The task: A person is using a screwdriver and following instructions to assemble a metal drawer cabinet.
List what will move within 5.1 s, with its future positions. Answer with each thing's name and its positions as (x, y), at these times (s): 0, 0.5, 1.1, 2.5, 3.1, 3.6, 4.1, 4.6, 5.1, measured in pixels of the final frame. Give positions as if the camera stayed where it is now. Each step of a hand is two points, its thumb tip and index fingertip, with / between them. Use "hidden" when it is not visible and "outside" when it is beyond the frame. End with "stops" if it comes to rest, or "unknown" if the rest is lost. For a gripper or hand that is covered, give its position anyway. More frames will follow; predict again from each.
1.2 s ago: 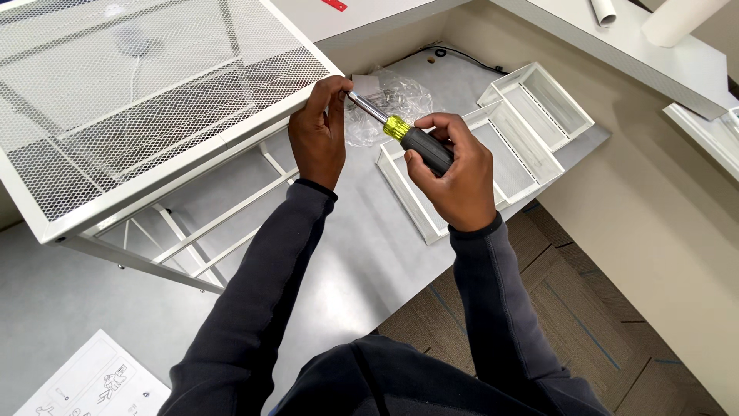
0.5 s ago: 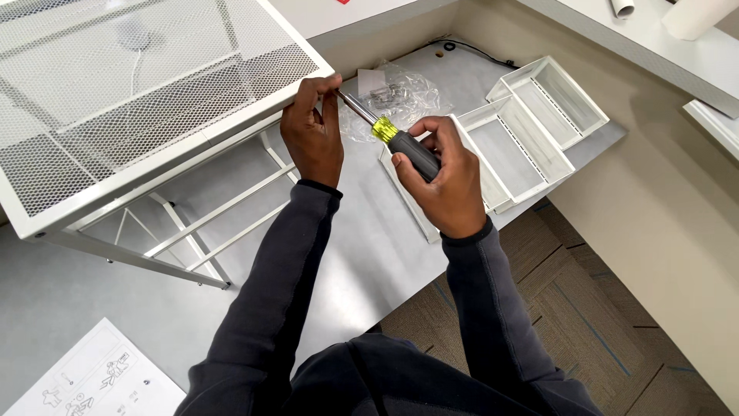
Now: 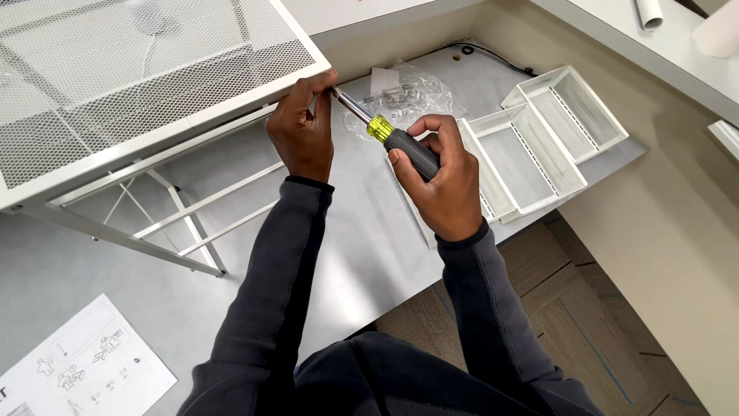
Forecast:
black and yellow-green screwdriver: (390, 135) (410, 155) (389, 215) (297, 307) (295, 311) (325, 326) (350, 298) (382, 285) (392, 264)
white metal cabinet frame with mesh top: (144, 110) (144, 110) (144, 110) (144, 110) (144, 110) (144, 110) (144, 110) (184, 116) (174, 113)
small dark screw: (330, 88) (331, 90) (310, 175) (150, 377) hidden hidden hidden hidden hidden
left hand: (325, 83)/(332, 77) (330, 92)/(337, 87) (312, 175)/(303, 171) (150, 381)/(150, 370) (148, 366)/(152, 359) (217, 301)/(217, 293) (228, 207)/(221, 187) (206, 107)/(212, 94) (250, 98)/(245, 106)
right hand: (396, 155)/(415, 139) (417, 161)/(434, 148) (398, 207)/(407, 201) (299, 299)/(307, 289) (301, 303)/(310, 296) (329, 319)/(338, 313) (348, 302)/(356, 291) (381, 283)/(386, 274) (390, 261)/(394, 255)

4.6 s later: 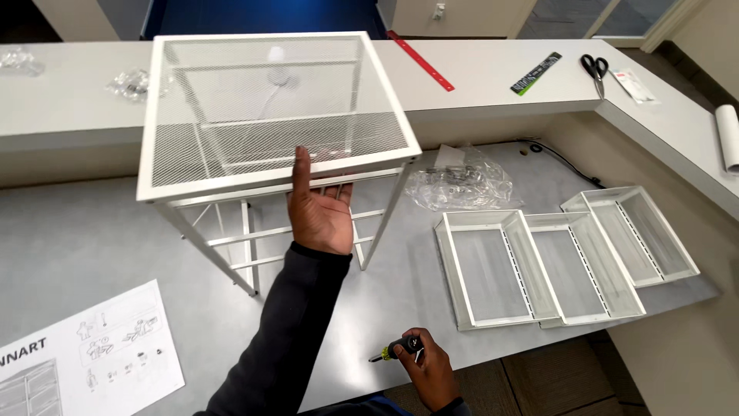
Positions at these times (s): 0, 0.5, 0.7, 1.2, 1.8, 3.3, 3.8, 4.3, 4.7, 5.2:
black and yellow-green screwdriver: (397, 349) (413, 330) (415, 325) (431, 297) (469, 219) (384, 271) (475, 285) (427, 296) (421, 286) (421, 287)
white metal cabinet frame with mesh top: (281, 156) (274, 151) (264, 144) (316, 161) (330, 174) (307, 163) (293, 171) stops
left hand: (302, 154)/(305, 143) (334, 153)/(328, 157) (315, 156)/(308, 164) (295, 162)/(275, 191) (230, 160)/(254, 139) (215, 88)/(228, 97) (129, 131)/(134, 125) (277, 249)/(261, 238) (319, 270)/(308, 245) (335, 272)/(323, 250)
right hand: (397, 346)/(404, 339) (411, 326)/(416, 322) (415, 321)/(419, 317) (437, 287)/(436, 287) (488, 172)/(466, 197) (376, 229)/(373, 243) (516, 281)/(480, 286) (461, 307)/(435, 285) (455, 300)/(428, 277) (458, 298)/(430, 278)

